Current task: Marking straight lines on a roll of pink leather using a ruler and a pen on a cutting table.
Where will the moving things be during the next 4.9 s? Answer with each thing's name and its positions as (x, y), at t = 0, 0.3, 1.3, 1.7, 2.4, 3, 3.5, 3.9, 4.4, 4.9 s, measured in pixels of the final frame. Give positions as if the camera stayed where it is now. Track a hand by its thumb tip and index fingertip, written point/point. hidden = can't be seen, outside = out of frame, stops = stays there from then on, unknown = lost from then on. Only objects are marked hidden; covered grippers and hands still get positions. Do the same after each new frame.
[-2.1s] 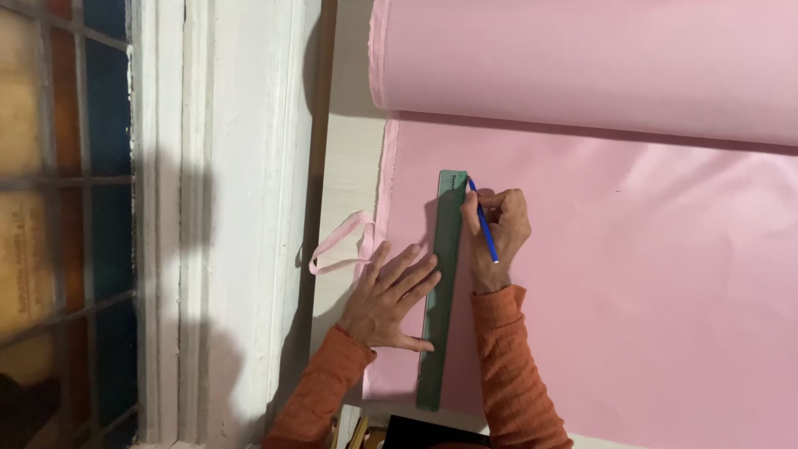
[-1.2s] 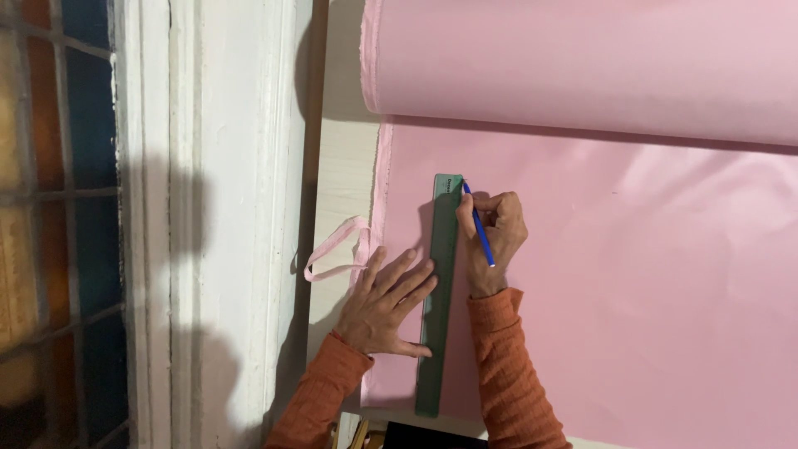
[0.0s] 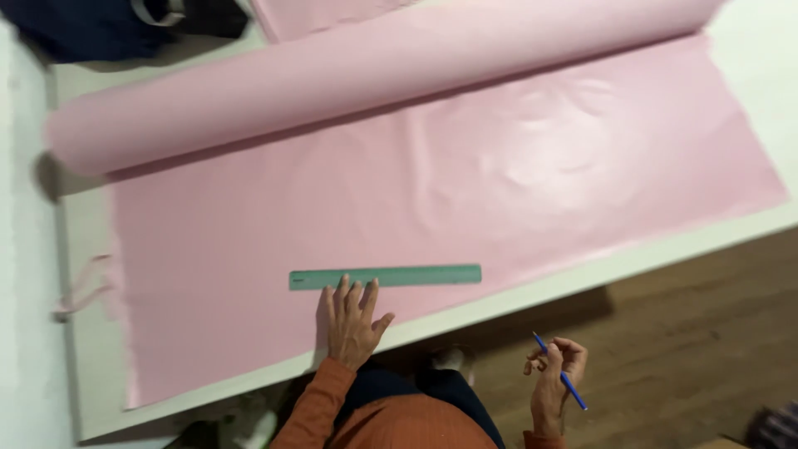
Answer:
green plastic ruler: (385, 276) (437, 229) (513, 173) (517, 176) (542, 166) stops
blue ballpoint pen: (560, 370) (609, 391) (633, 264) (603, 209) (635, 190) (637, 187) (639, 188) (639, 187) (635, 187) (534, 155)
left hand: (395, 318)/(374, 281) (447, 287)/(429, 247) (514, 222)/(495, 185) (511, 232)/(490, 195) (527, 224)/(508, 182) (530, 221)/(510, 181) (532, 222)/(510, 182) (533, 221)/(511, 181) (529, 219)/(509, 180) (527, 219)/(503, 186)
right hand: (554, 347)/(559, 342) (606, 364)/(613, 359) (623, 235)/(617, 225) (584, 197)/(576, 176) (605, 175)/(619, 152) (608, 172)/(618, 152) (608, 173)/(617, 155) (609, 173)/(619, 153) (604, 172)/(616, 152) (510, 165)/(514, 156)

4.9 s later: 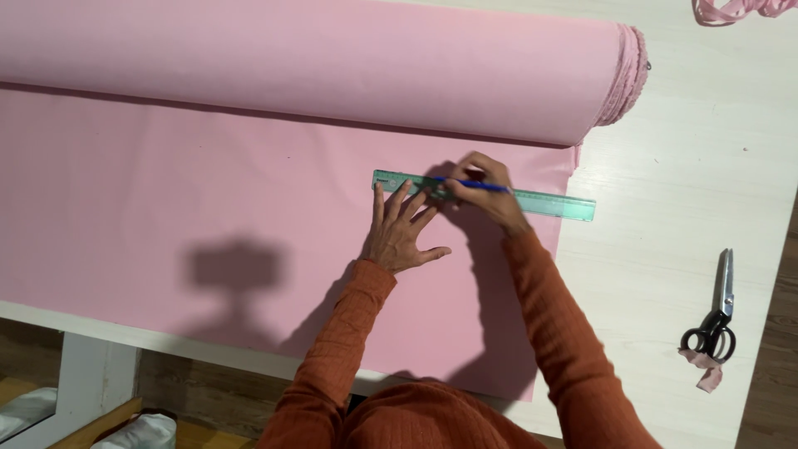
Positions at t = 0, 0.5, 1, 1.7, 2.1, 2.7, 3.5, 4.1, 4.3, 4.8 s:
green plastic ruler: (483, 196) (482, 195) (484, 194) (404, 212) (386, 198) (379, 183) stops
blue ballpoint pen: (474, 185) (433, 170) (589, 193) (538, 293) (487, 258) (480, 243) (478, 243) (445, 197) (384, 168) (374, 162)
left hand: (449, 250)/(437, 206) (448, 251)/(437, 206) (453, 252)/(443, 201) (371, 265)/(365, 220) (355, 250)/(349, 204) (354, 238)/(342, 190) stops
right hand: (443, 186)/(453, 179) (413, 175)/(421, 170) (551, 197)/(561, 192) (536, 264)/(527, 250) (467, 239)/(470, 216) (461, 220)/(472, 200) (459, 218)/(470, 199) (428, 183)/(440, 179) (360, 170)/(374, 163) (359, 168)/(367, 162)

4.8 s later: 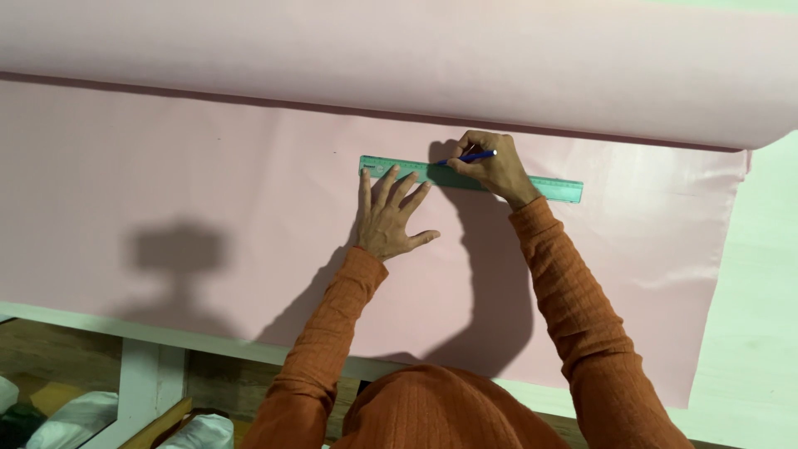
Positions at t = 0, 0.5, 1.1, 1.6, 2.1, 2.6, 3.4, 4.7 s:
green plastic ruler: (469, 178) (467, 179) (453, 204) (461, 188) (457, 186) stops
blue ballpoint pen: (468, 157) (650, 182) (621, 278) (563, 242) (562, 242) (562, 243) (559, 242) (501, 171)
left hand: (439, 234)/(429, 184) (437, 235)/(426, 182) (419, 259)/(412, 211) (430, 243)/(422, 194) (428, 241)/(418, 192) stops
right hand: (451, 164)/(459, 157) (623, 186)/(633, 180) (624, 254)/(617, 230) (538, 226)/(542, 202) (540, 227)/(540, 200) (533, 223)/(538, 201) (534, 221)/(537, 200) (486, 177)/(493, 168)

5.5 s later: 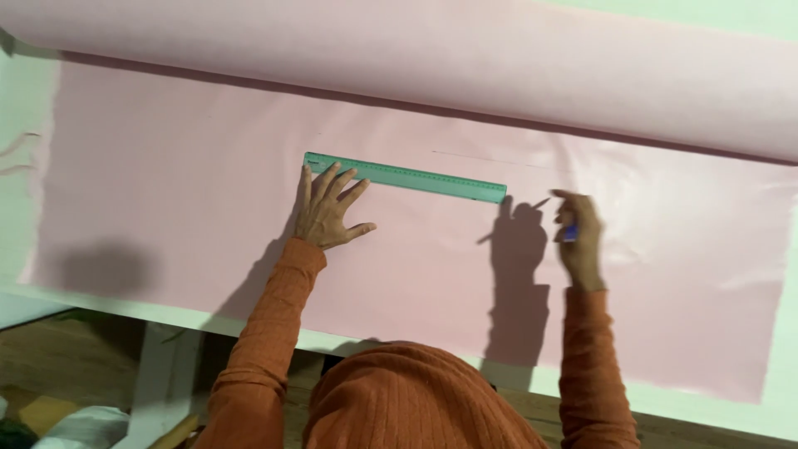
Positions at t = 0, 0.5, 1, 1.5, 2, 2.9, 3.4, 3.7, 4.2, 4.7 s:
green plastic ruler: (405, 177) (421, 159) (423, 154) (421, 153) (423, 152) (422, 153) (422, 150) (401, 160) (364, 167) (361, 153)
blue ballpoint pen: (571, 229) (520, 213) (523, 212) (524, 211) (524, 210) (410, 133) (550, 157) (620, 205) (475, 218) (471, 207)
left hand: (375, 226)/(368, 182) (389, 212)/(384, 162) (394, 210)/(385, 158) (392, 209)/(385, 159) (394, 205)/(386, 157) (392, 205)/(383, 161) (391, 206)/(384, 155) (374, 216)/(363, 162) (334, 223)/(326, 175) (333, 209)/(324, 159)
right hand: (566, 204)/(556, 192) (498, 198)/(502, 175) (500, 195)/(505, 172) (499, 193)/(508, 170) (497, 190)/(507, 170) (396, 133)/(405, 128) (535, 154)/(541, 146) (604, 197)/(614, 192) (468, 213)/(452, 186) (447, 193)/(453, 174)

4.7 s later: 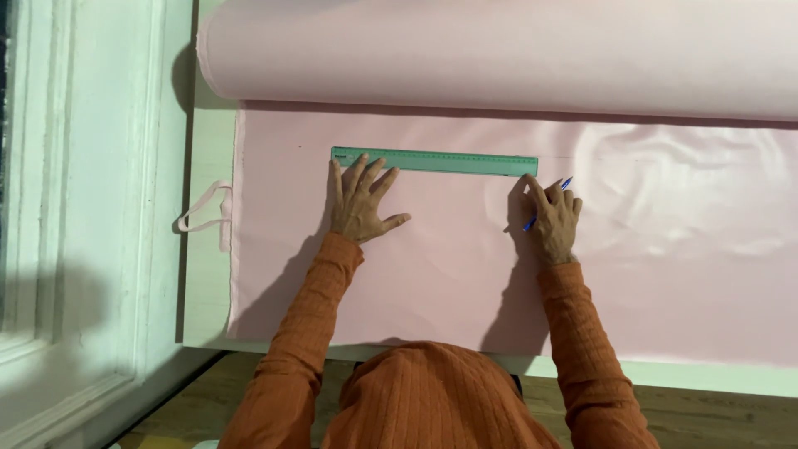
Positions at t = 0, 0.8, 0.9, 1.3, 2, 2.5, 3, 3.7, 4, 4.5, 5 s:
green plastic ruler: (434, 161) (431, 160) (432, 160) (434, 160) (432, 158) (430, 159) (428, 160) (367, 199) (360, 179) (359, 165) (356, 165)
blue ballpoint pen: (547, 205) (547, 206) (548, 204) (551, 205) (541, 199) (424, 142) (504, 147) (512, 221) (476, 212) stops
left hand: (409, 217)/(398, 170) (408, 215)/(395, 170) (408, 214)/(395, 169) (410, 215)/(399, 169) (407, 214)/(396, 167) (405, 214)/(391, 172) (402, 213)/(390, 168) (343, 251)/(332, 209) (333, 228)/(323, 186) (336, 218)/(324, 173) (333, 217)/(321, 174)
right hand: (520, 193)/(526, 174) (519, 193)/(526, 172) (520, 193)/(527, 171) (522, 191)/(528, 173) (535, 184)/(538, 171) (414, 147)/(418, 139) (488, 154)/(496, 143) (489, 219)/(485, 203) (457, 209)/(446, 192) (442, 203)/(446, 177) (444, 202)/(447, 176)

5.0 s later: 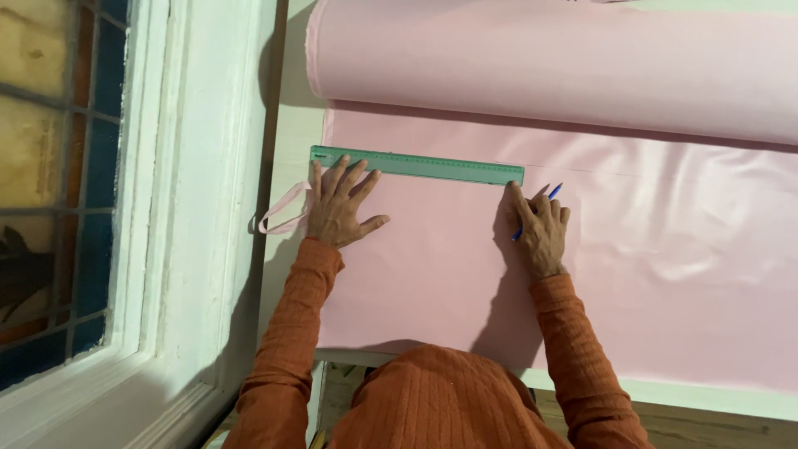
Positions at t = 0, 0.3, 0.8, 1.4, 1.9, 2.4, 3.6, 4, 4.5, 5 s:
green plastic ruler: (416, 166) (415, 164) (417, 164) (418, 161) (427, 168) (428, 168) (487, 260) (507, 321) (572, 330) (587, 300)
blue ballpoint pen: (537, 212) (537, 210) (538, 210) (540, 207) (398, 149) (369, 143) (682, 287) (606, 305) (621, 424) (602, 428)
left hand: (388, 217)/(379, 173) (389, 216)/(378, 171) (388, 215)/(379, 171) (390, 213)/(379, 169) (390, 221)/(379, 184) (388, 223)/(372, 196) (454, 306)/(448, 263) (467, 362)/(468, 322) (533, 365)/(534, 323) (543, 357)/(546, 315)
right hand: (506, 206)/(512, 180) (507, 203)/(512, 179) (505, 201)/(512, 177) (512, 199)/(515, 173) (385, 152)/(391, 144) (363, 148)/(370, 140) (664, 275)/(675, 274) (595, 320)/(600, 303) (620, 435)/(613, 426) (600, 437)/(594, 428)

